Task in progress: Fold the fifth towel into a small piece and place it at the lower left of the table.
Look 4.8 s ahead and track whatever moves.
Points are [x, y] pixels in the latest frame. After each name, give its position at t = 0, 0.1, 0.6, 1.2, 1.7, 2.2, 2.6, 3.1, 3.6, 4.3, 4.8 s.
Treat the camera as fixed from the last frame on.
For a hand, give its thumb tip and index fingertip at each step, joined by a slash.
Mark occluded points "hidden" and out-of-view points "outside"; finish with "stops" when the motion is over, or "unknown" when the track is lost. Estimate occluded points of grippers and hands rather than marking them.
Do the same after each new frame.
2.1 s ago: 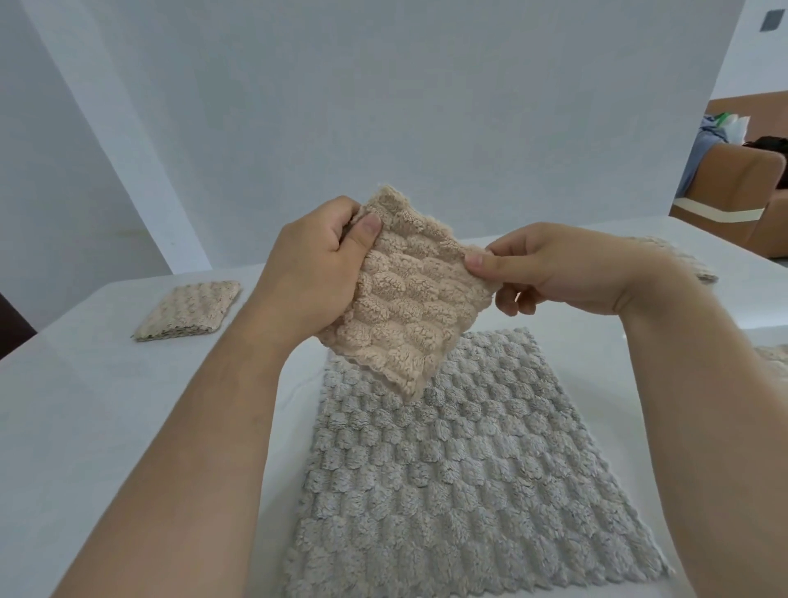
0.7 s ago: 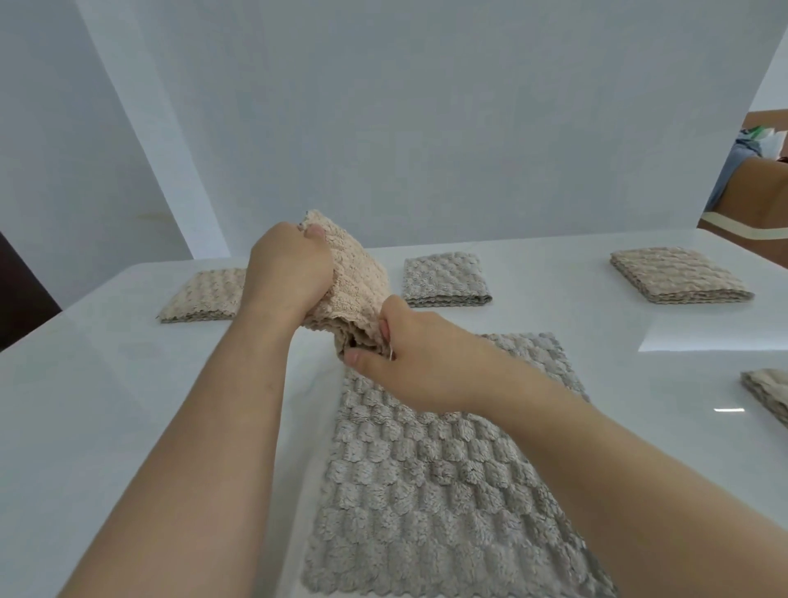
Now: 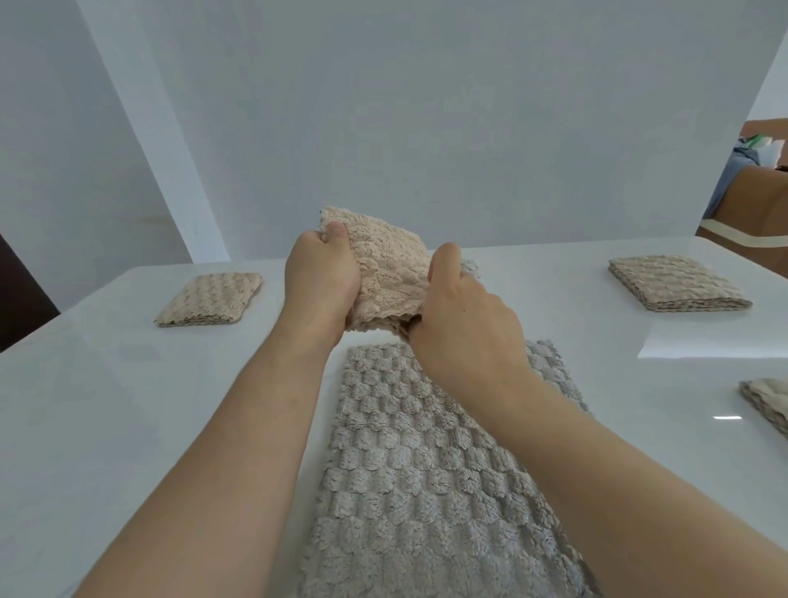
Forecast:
beige textured towel: [379, 274] [384, 277] [385, 284] [373, 278] [372, 285] [408, 295] [435, 298] [431, 320] [273, 398] [73, 453] [55, 461]
left hand: [331, 217]/[348, 247] [337, 220]/[355, 250] [332, 235]/[334, 255] [315, 236]/[323, 258] [316, 244]/[318, 261] [369, 224]/[371, 253] [388, 245]/[387, 275] [374, 268]/[383, 298] [225, 341]/[231, 376] [36, 394]/[36, 419] [32, 398]/[36, 381]
right hand: [429, 313]/[439, 278] [432, 309]/[443, 279] [453, 314]/[448, 310] [427, 295]/[420, 282] [456, 307]/[458, 308] [456, 265]/[412, 322] [483, 243]/[473, 273] [470, 262]/[474, 288] [312, 360]/[327, 355] [123, 432]/[150, 402] [47, 415]/[94, 369]

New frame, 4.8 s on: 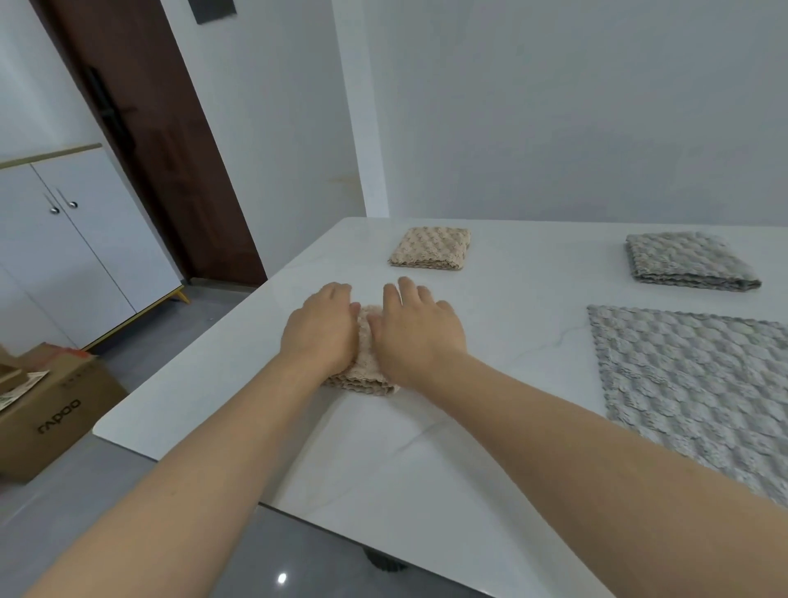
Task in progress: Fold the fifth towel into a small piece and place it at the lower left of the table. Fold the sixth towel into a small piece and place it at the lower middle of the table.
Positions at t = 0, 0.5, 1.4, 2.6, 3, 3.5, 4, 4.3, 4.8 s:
gray textured towel: [708, 392] [708, 392] [734, 423] [777, 410] [776, 368] outside outside outside outside
left hand: [351, 300]/[342, 290] [363, 313]/[362, 293] [617, 308]/[603, 294] [661, 313]/[659, 307] [667, 327]/[676, 318] [658, 335]/[687, 323] [663, 406]/[696, 403] [673, 413]/[693, 411] [680, 421]/[685, 419]
right hand: [377, 313]/[395, 285] [399, 337]/[412, 298] outside outside outside outside outside outside outside

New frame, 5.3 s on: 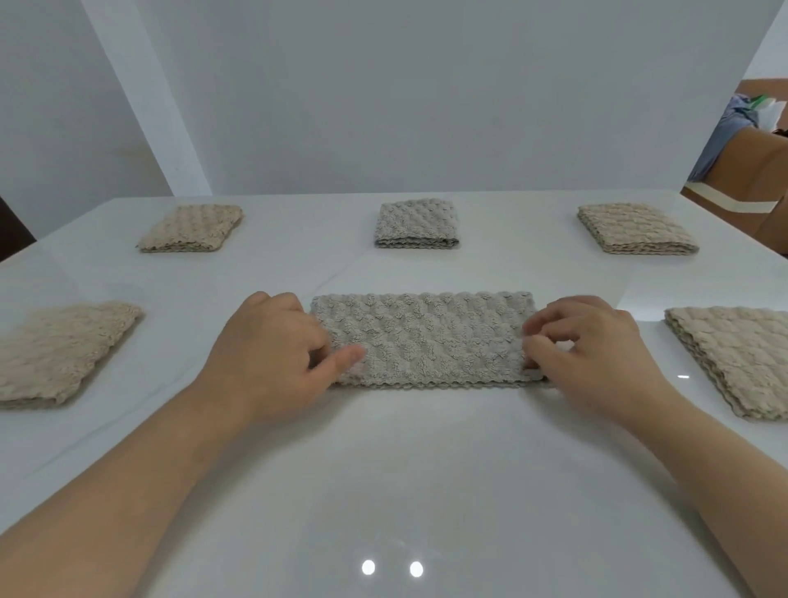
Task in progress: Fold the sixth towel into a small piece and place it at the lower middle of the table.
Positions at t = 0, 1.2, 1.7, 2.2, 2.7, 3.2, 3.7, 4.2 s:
gray textured towel: [425, 338] [433, 340] [436, 340] [459, 340] [488, 337] [435, 343] [407, 339] [408, 345]
left hand: [359, 340]/[319, 370] [369, 307]/[319, 283] [485, 346]/[436, 289] [521, 383]/[457, 296] [570, 402]/[496, 295] [376, 286]/[382, 302] [409, 308]/[381, 321] [385, 295]/[384, 305]
right hand: [531, 337]/[531, 366] [503, 307]/[521, 289] [513, 305]/[545, 312] [526, 264]/[555, 262] [528, 243]/[559, 239] [445, 300]/[467, 268] [396, 351]/[395, 311] [442, 307]/[433, 300]

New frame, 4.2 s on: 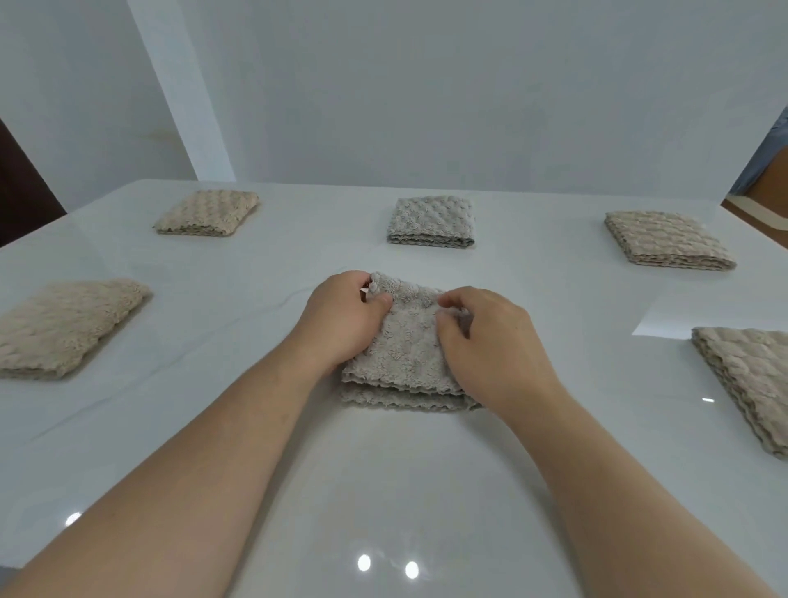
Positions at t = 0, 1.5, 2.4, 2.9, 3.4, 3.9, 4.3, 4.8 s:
gray textured towel: [410, 345] [424, 337] [437, 337] [448, 307] [424, 317] [432, 349] [437, 351] [444, 357]
left hand: [389, 292]/[388, 302] [382, 268]/[375, 275] [387, 274]/[383, 268] [445, 211]/[458, 180] [408, 209]/[426, 179] [381, 275]/[385, 260] [396, 289]/[386, 269] [437, 325]/[436, 296]
right hand: [446, 308]/[438, 300] [493, 369]/[497, 328] [519, 390]/[507, 329] [509, 267]/[512, 234] [478, 315]/[481, 328] [480, 287]/[492, 286] [482, 290]/[504, 274] [462, 331]/[467, 301]

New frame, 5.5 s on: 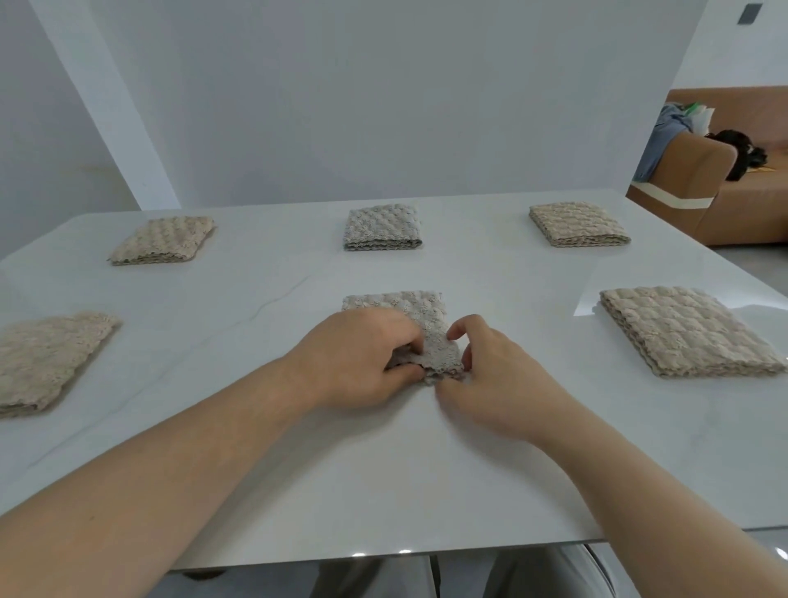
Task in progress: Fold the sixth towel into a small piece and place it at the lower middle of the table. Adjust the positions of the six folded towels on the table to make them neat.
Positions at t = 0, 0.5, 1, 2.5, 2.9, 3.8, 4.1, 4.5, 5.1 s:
gray textured towel: [404, 330] [400, 338] [399, 343] [396, 346] [394, 333] [396, 340] stops
beige textured towel: [687, 330] [687, 330] [687, 330] [687, 330] [687, 330] [687, 330] [687, 330] [675, 346] [674, 349]
left hand: [422, 366]/[417, 352] [403, 307]/[405, 318] [387, 320]/[380, 293] [348, 401]/[366, 377] [373, 363]/[366, 346] [612, 312]/[600, 318] [659, 303]/[649, 310] [618, 283]/[604, 288] [602, 301]/[610, 307]
right hand: [442, 379]/[450, 338] [444, 335]/[445, 306] [412, 319]/[415, 293] [439, 379]/[444, 362] [434, 343]/[444, 335] [690, 292]/[674, 296] [760, 286]/[735, 289] [711, 282]/[681, 278] [698, 291]/[701, 298]

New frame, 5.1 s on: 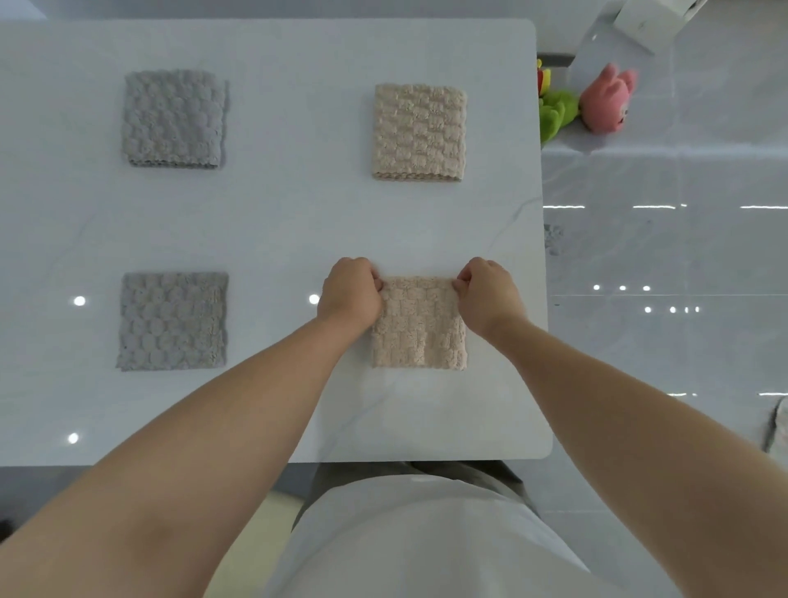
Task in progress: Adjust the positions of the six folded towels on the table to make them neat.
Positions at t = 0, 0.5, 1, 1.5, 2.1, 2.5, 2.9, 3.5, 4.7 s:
left hand: [368, 284]/[374, 288] [400, 377]/[393, 365] [352, 366]/[369, 370] [406, 334]/[402, 307] [401, 359]/[393, 276] [399, 368]/[394, 278] [398, 274]/[395, 237] [369, 182]/[383, 169] [375, 94]/[381, 100]
right hand: [463, 277]/[465, 282] [446, 370]/[456, 352] [482, 374]/[469, 371] [435, 343]/[439, 292] [438, 354]/[448, 282] [438, 355]/[449, 282] [453, 313]/[459, 268] [458, 181]/[444, 168] [462, 96]/[462, 94]

